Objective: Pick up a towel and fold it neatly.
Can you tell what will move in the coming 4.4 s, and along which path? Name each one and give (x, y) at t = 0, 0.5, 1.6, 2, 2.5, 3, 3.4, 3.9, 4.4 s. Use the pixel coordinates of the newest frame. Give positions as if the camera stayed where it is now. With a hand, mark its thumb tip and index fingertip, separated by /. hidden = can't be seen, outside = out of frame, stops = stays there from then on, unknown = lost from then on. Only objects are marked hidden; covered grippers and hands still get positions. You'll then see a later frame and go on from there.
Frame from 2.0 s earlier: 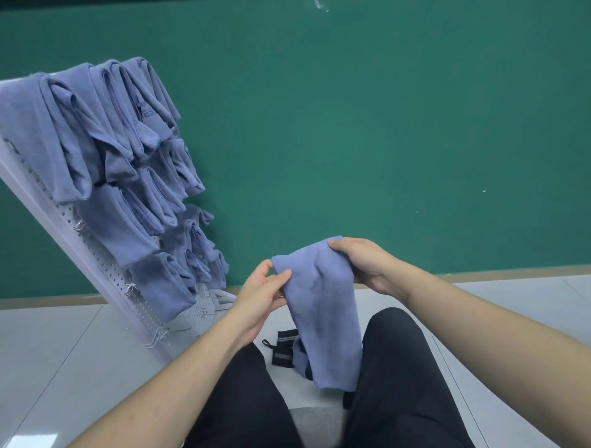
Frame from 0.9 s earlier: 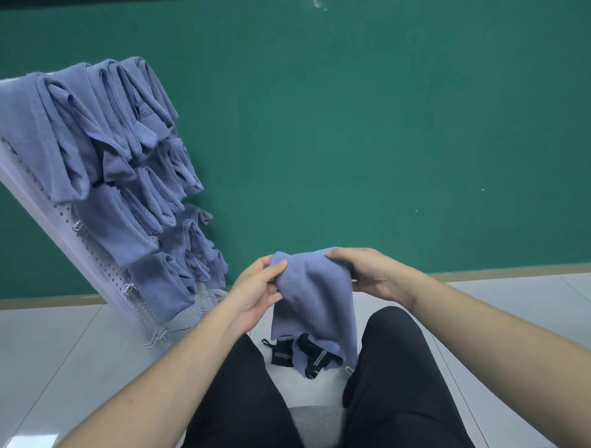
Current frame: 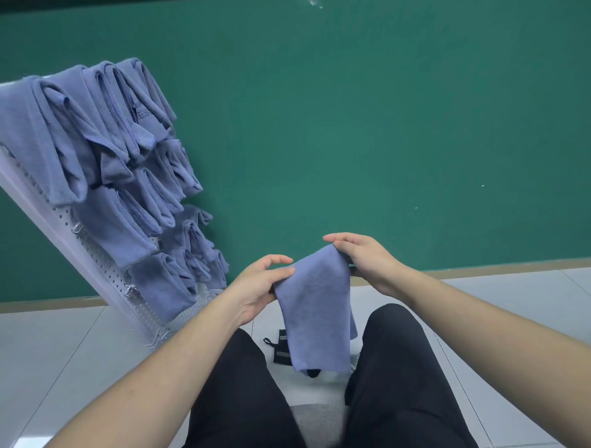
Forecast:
blue towel: (317, 309) (321, 309) (317, 293) (318, 299) (312, 311) (310, 312) (308, 299) (296, 292) (310, 299)
left hand: (295, 271)/(293, 262) (298, 266)/(303, 263) (291, 254)/(288, 256) (289, 240)/(287, 245) (284, 259)/(273, 276) (295, 256)/(288, 267) (293, 247)/(295, 253) (275, 242)/(283, 240) (265, 249)/(279, 249)
right hand: (337, 243)/(322, 240) (342, 246)/(329, 248) (335, 245)/(336, 249) (338, 225)/(339, 246) (319, 258)/(339, 261) (308, 253)/(321, 255) (306, 242)/(301, 249) (305, 258)/(317, 239) (308, 275)/(304, 274)

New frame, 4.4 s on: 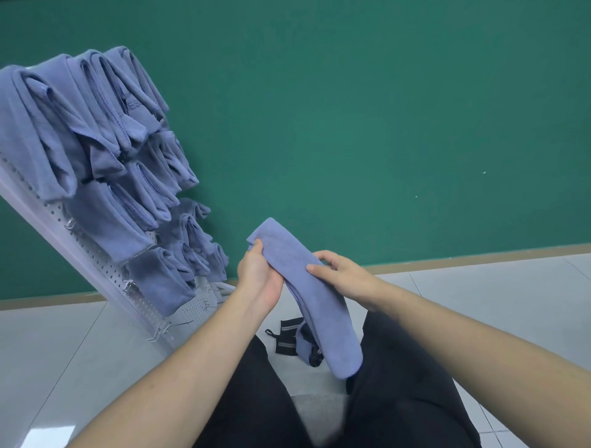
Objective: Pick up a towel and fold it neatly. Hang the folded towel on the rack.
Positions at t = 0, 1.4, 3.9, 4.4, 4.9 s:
blue towel: (309, 291) (273, 277) (201, 278) (202, 284) (207, 286)
left hand: (262, 241)/(276, 241) (255, 259)/(255, 265) unknown
right hand: (306, 267)/(303, 266) (266, 257)/(267, 258) (208, 254)/(203, 256) (209, 268)/(205, 270) (221, 285)/(223, 286)

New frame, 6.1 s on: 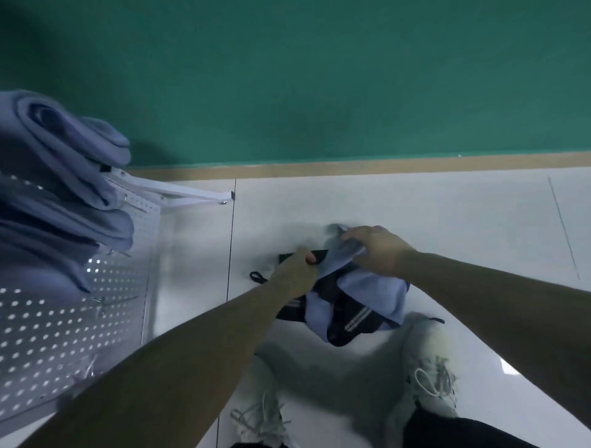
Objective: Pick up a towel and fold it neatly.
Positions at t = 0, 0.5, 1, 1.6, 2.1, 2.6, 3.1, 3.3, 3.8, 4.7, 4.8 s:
black strap with gray stripes: (328, 300) (327, 302) (324, 313) stops
right hand: (359, 252)/(343, 238) (347, 218)/(340, 219) (379, 137)/(381, 144) (368, 323)/(381, 251) unknown

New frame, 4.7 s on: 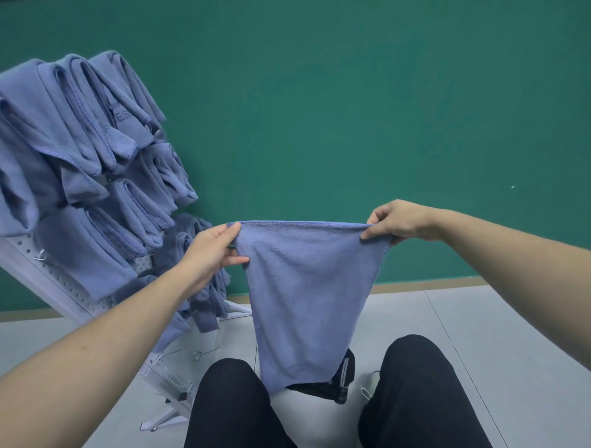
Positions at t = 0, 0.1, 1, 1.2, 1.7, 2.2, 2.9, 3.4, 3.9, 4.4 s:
blue towel: (309, 291) (307, 290) (315, 295) (316, 297) (314, 293) (308, 294) (307, 279) (302, 271) (313, 264) (318, 268)
left hand: (240, 226)/(250, 233) (239, 225)/(248, 230) (301, 228)/(312, 226) (304, 230)/(311, 226) (299, 225)/(309, 225) (287, 221)/(297, 224) (268, 209)/(273, 217) (250, 210)/(257, 217) (299, 250)/(313, 250) (289, 233)/(303, 233)
right hand: (362, 240)/(373, 233) (357, 235)/(378, 228) (302, 222)/(310, 230) (301, 223)/(302, 230) (315, 220)/(313, 211) (320, 249)/(321, 239) (323, 216)/(341, 205) (315, 202)/(302, 207) (315, 190)/(305, 195) (318, 187)/(315, 211)

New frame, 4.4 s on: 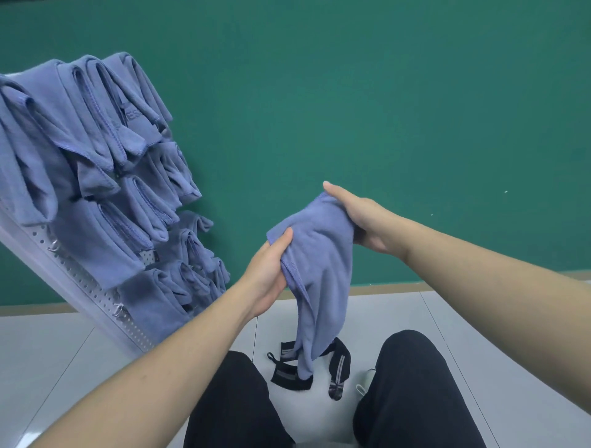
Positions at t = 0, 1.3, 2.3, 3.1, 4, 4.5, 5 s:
blue towel: (319, 263) (310, 264) (311, 235) (283, 254) (310, 271) (303, 259) (320, 290)
black strap with gray stripes: (309, 369) (309, 369) (315, 342) (319, 376) stops
left hand: (291, 230)/(305, 230) (288, 242)/(281, 230) (292, 221)/(285, 217) (271, 219)/(262, 206) (260, 233)/(267, 221) (263, 222)/(260, 227) (288, 248)/(290, 239)
right hand: (320, 186)/(316, 210) (315, 242)/(309, 245) (302, 310)/(309, 303) (322, 282)/(310, 286) (317, 212)/(315, 222) (320, 205)/(323, 213) (338, 210)/(326, 210)

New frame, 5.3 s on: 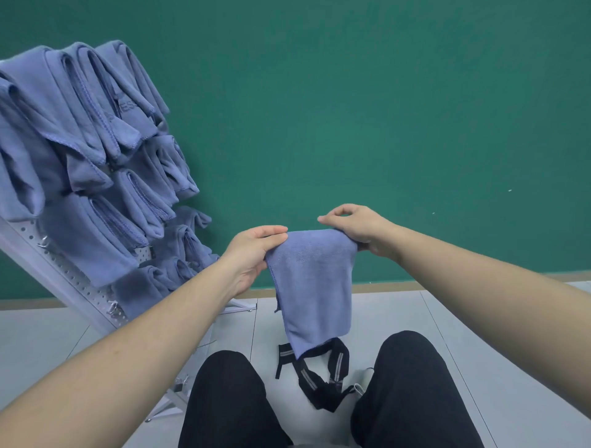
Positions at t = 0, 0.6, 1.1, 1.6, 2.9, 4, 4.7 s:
blue towel: (312, 286) (313, 289) (312, 295) (307, 267) (293, 292) (283, 285) (278, 305)
left hand: (287, 238)/(287, 231) (291, 256)/(291, 235) (285, 259)/(291, 260) (269, 227)/(273, 235) (278, 240)/(271, 242) (252, 248)/(261, 245) (255, 300)/(250, 273)
right hand: (318, 218)/(325, 223) (330, 231)/(328, 222) (327, 260)/(330, 254) (328, 214)/(328, 226) (296, 243)/(315, 248) (280, 284)/(290, 280) (263, 301)/(261, 288)

